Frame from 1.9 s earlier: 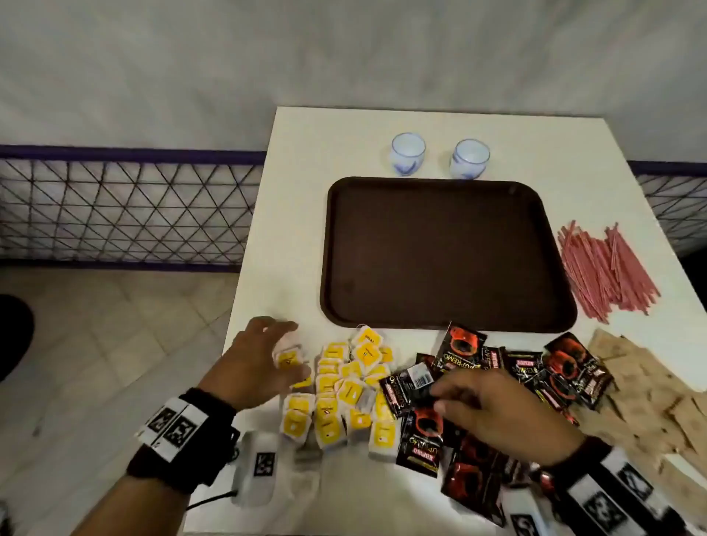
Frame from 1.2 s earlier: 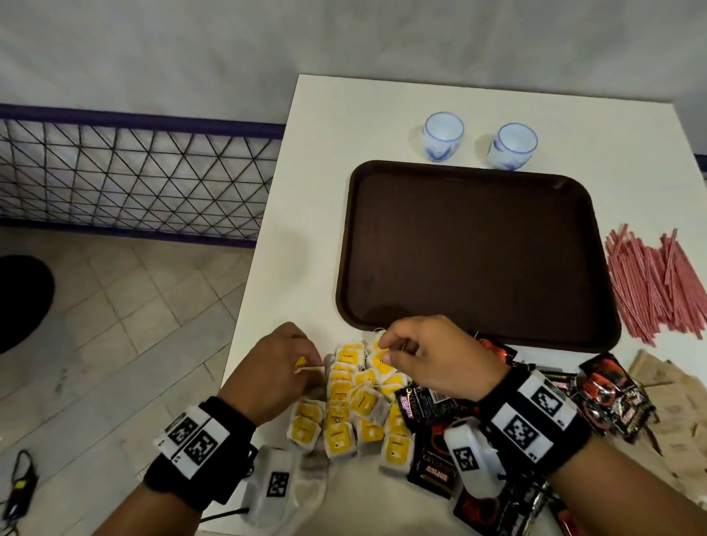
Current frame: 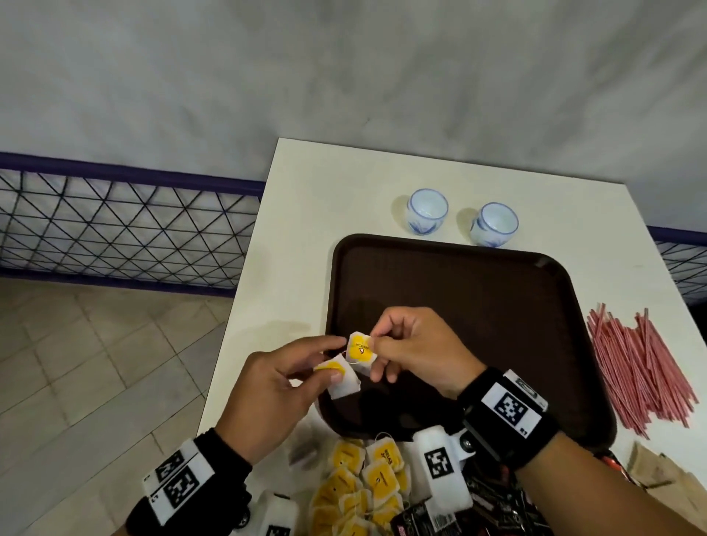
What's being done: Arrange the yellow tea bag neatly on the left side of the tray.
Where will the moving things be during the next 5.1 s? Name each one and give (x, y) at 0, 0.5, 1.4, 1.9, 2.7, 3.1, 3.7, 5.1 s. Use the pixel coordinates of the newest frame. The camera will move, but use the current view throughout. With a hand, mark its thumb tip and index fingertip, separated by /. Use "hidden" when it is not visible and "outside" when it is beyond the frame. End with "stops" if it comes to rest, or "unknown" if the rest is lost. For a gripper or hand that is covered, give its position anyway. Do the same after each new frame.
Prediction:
yellow tea bag: (360, 349) (361, 266) (350, 262) (354, 256) (354, 239) stops
yellow tea bag: (339, 376) (344, 338) (353, 247) stops
yellow tea bag: (304, 451) (304, 451) (304, 451) (304, 451) (304, 451) (304, 451) (301, 445) (347, 287)
yellow tea bag: hidden hidden hidden hidden hidden (382, 452) (390, 458) (386, 382)
left hand: (339, 375)/(344, 344) (344, 342)/(350, 332) (352, 255)/(350, 244) (352, 248)/(352, 237) (356, 252)/(344, 234) (301, 393)/(285, 386) (303, 462)/(304, 428) (347, 285)/(355, 280)
right hand: (369, 342)/(375, 347) (373, 259)/(369, 257) (362, 231)/(358, 232) (364, 230)/(361, 234) (365, 229)/(365, 227) (357, 384)/(355, 382) (387, 444)/(414, 462) (393, 374)/(391, 375)

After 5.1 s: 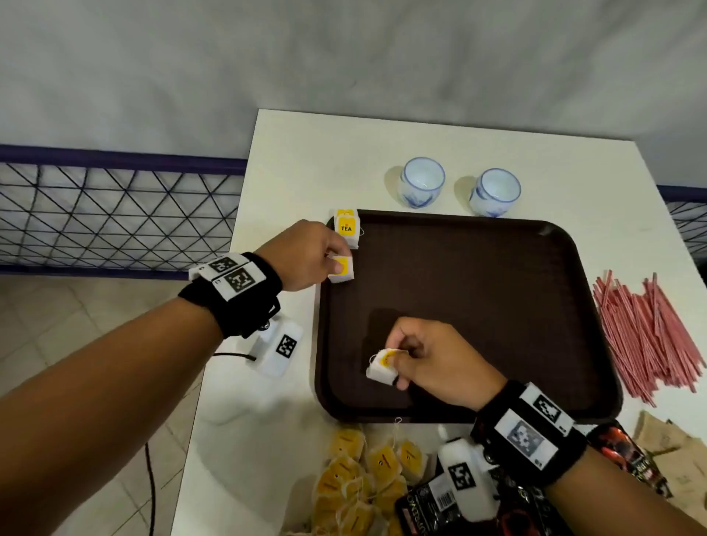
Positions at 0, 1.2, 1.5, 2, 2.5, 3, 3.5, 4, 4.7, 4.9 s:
yellow tea bag: (341, 267) (348, 236) (347, 234) stops
yellow tea bag: (384, 366) (347, 271) (341, 251) (344, 250) (343, 243) stops
yellow tea bag: (347, 444) (347, 444) (347, 444) (347, 444) (347, 444) (349, 445) (354, 446) (337, 446) (340, 309) (347, 281)
yellow tea bag: (411, 459) (411, 459) (411, 459) (411, 459) (411, 459) (411, 456) (412, 464) (423, 449) (404, 411) (396, 392)
left hand: (340, 266)/(348, 260) (340, 234)/(341, 232) (312, 318)/(316, 318) (312, 379)/(317, 375) (346, 426)/(325, 436) (367, 452)/(331, 458) (354, 455)/(347, 447) (327, 451)/(343, 427) (334, 306)/(331, 304) (345, 274)/(338, 271)
right hand: (392, 357)/(390, 358) (354, 265)/(352, 264) (349, 243)/(345, 241) (354, 246)/(352, 237) (389, 329)/(389, 328) (407, 468)/(385, 439) (409, 459)/(405, 448) (422, 446)/(422, 453) (404, 407)/(403, 409) (395, 386)/(394, 388)

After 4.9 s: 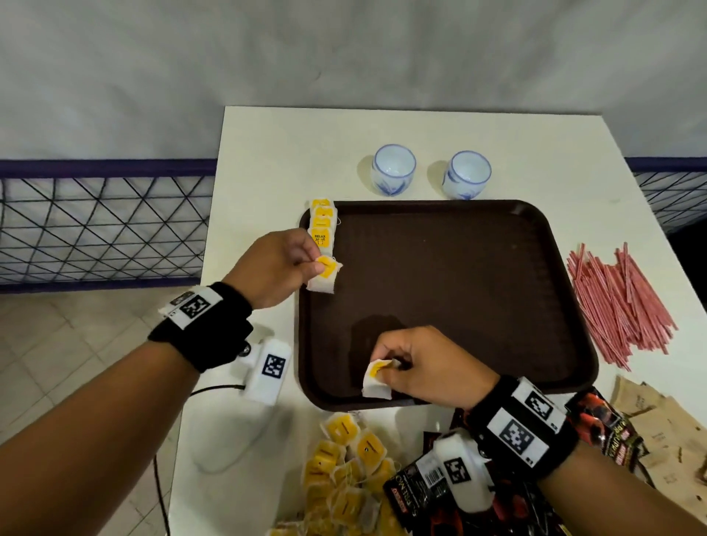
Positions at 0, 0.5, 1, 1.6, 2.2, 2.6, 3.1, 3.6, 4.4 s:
yellow tea bag: (324, 273) (321, 249) stops
yellow tea bag: (378, 378) (345, 318) (329, 274) (323, 274) (320, 267) (319, 259) stops
yellow tea bag: hidden hidden hidden hidden (325, 454) (325, 454) (327, 454) (314, 445) (280, 439)
yellow tea bag: (370, 448) (370, 448) (370, 448) (370, 448) (370, 448) (370, 448) (365, 448) (374, 439) (373, 430)
yellow tea bag: hidden hidden hidden hidden hidden hidden hidden (314, 454) (292, 450)
left hand: (321, 266)/(314, 264) (320, 241)/(309, 243) (316, 245)/(304, 243) (311, 256)/(317, 243) (295, 253)/(303, 248) (298, 379)/(300, 382) (338, 465)/(308, 469) (322, 454)/(318, 452) (277, 446)/(284, 437)
right hand: (377, 373)/(375, 374) (345, 313)/(343, 313) (331, 267)/(329, 271) (323, 268)/(320, 267) (318, 257)/(331, 243) (351, 319)/(354, 317) (363, 462)/(375, 447) (377, 439)/(385, 434) (381, 425)/(384, 422)

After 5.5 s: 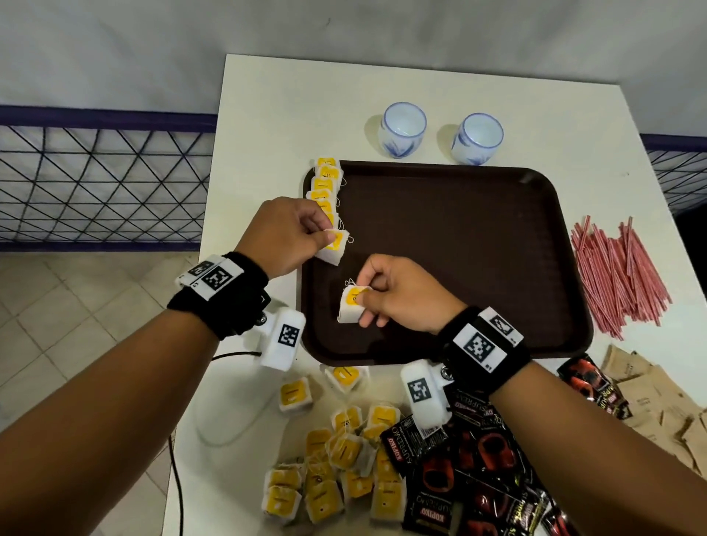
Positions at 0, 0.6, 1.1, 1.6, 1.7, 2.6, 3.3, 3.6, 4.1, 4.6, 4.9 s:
yellow tea bag: (334, 245) (326, 232) stops
yellow tea bag: (353, 303) (324, 259) (322, 250) stops
yellow tea bag: (294, 393) (294, 393) (294, 393) (294, 393) (294, 393) (301, 393) (314, 361) (317, 313) (329, 278) (328, 279) (328, 272)
yellow tea bag: (345, 377) (345, 377) (345, 377) (345, 377) (345, 377) (344, 379) (354, 397) (367, 380) (386, 335) (373, 335) (358, 329)
left hand: (333, 235)/(329, 234) (325, 225)/(318, 223) (321, 215)/(316, 201) (301, 204)/(305, 189) (290, 223)/(297, 213) (314, 413)/(297, 394) (307, 376)/(313, 369) (309, 318)/(318, 313) (329, 293)/(333, 273) (322, 280)/(331, 273) (322, 271)/(330, 263)
right hand: (356, 294)/(361, 289) (330, 255)/(334, 251) (328, 246)/(338, 232) (332, 219)/(339, 216) (341, 204)/(344, 204) (357, 395)/(321, 356) (364, 397)/(348, 394) (386, 375)/(355, 366) (402, 350)/(371, 332) (379, 333)/(359, 291) (359, 316)/(354, 323)

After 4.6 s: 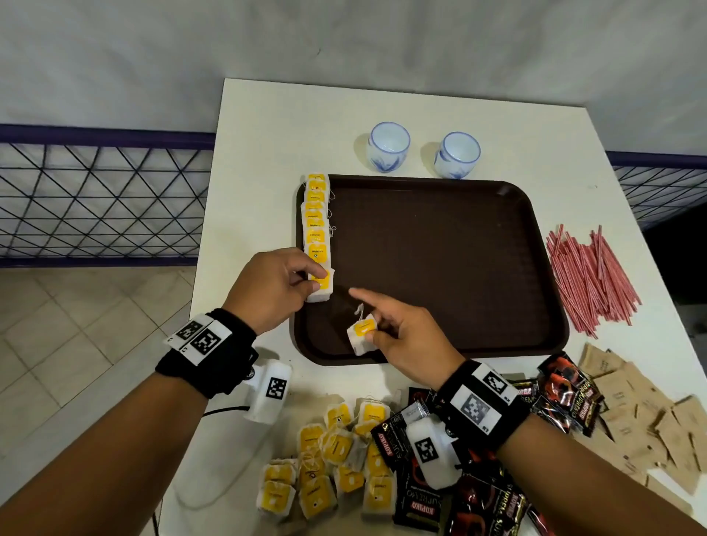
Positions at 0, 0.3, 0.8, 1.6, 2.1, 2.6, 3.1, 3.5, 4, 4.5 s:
yellow tea bag: (320, 283) (320, 277) (316, 263) stops
yellow tea bag: (362, 334) (348, 328) (322, 294) (314, 284) stops
yellow tea bag: (338, 416) (338, 416) (338, 416) (338, 416) (338, 416) (343, 415) (336, 394) (331, 379) (323, 310) (323, 297)
yellow tea bag: hidden hidden hidden (367, 428) (367, 428) (367, 428) (368, 427) (392, 393) (386, 387) (374, 375)
yellow tea bag: (373, 412) (373, 412) (373, 412) (373, 412) (373, 412) (368, 415) (373, 412) (378, 379) stops
left hand: (314, 284)/(323, 277) (314, 276)/(322, 268) (305, 265)/(306, 256) (312, 394)/(317, 382) (332, 421)/(337, 398) (342, 413)/(337, 419) (329, 389)/(328, 394) (331, 375)/(326, 380) (315, 300)/(312, 301) (318, 289)/(315, 287)
right hand: (369, 334)/(349, 293) (349, 317)/(345, 324) (329, 291)/(330, 288) (321, 279)/(329, 270) (394, 388)/(388, 387) (372, 413)/(373, 408) (382, 400)/(379, 404) (408, 393)/(409, 397) (386, 386)/(390, 384) (378, 369)/(378, 370)

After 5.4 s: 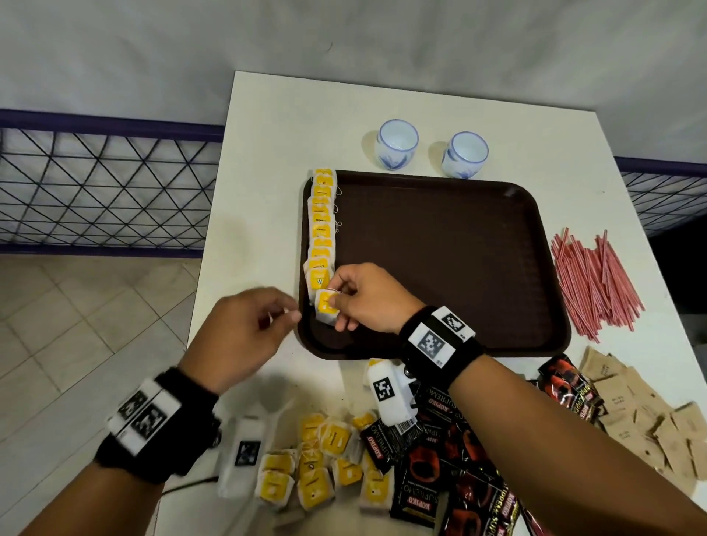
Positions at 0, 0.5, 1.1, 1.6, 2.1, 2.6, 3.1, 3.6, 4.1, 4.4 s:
yellow tea bag: (378, 374) (378, 374) (378, 374) (378, 375) (370, 385) (383, 389) (379, 388) (353, 354) (323, 325) (323, 324)
yellow tea bag: (279, 462) (279, 462) (281, 458) (285, 449) (284, 409) (321, 320) (323, 312) (321, 310) (319, 302) (319, 302)
left hand: (296, 315)/(298, 314) (275, 456)/(268, 450) (283, 463)/(277, 468) (282, 465)/(281, 461) (282, 405)/(283, 413) (321, 310)/(323, 312) (325, 303)/(324, 304) (310, 294)/(306, 290) (282, 429)/(276, 422) (281, 471)/(282, 444)
right hand: (333, 298)/(328, 298) (326, 289)/(323, 287) (359, 316)/(366, 319) (376, 379)/(399, 392) (376, 386)/(384, 390) (384, 394)/(394, 395) (386, 387)/(389, 388) (358, 350)/(362, 349) (332, 324)/(334, 319) (326, 324)/(337, 316)

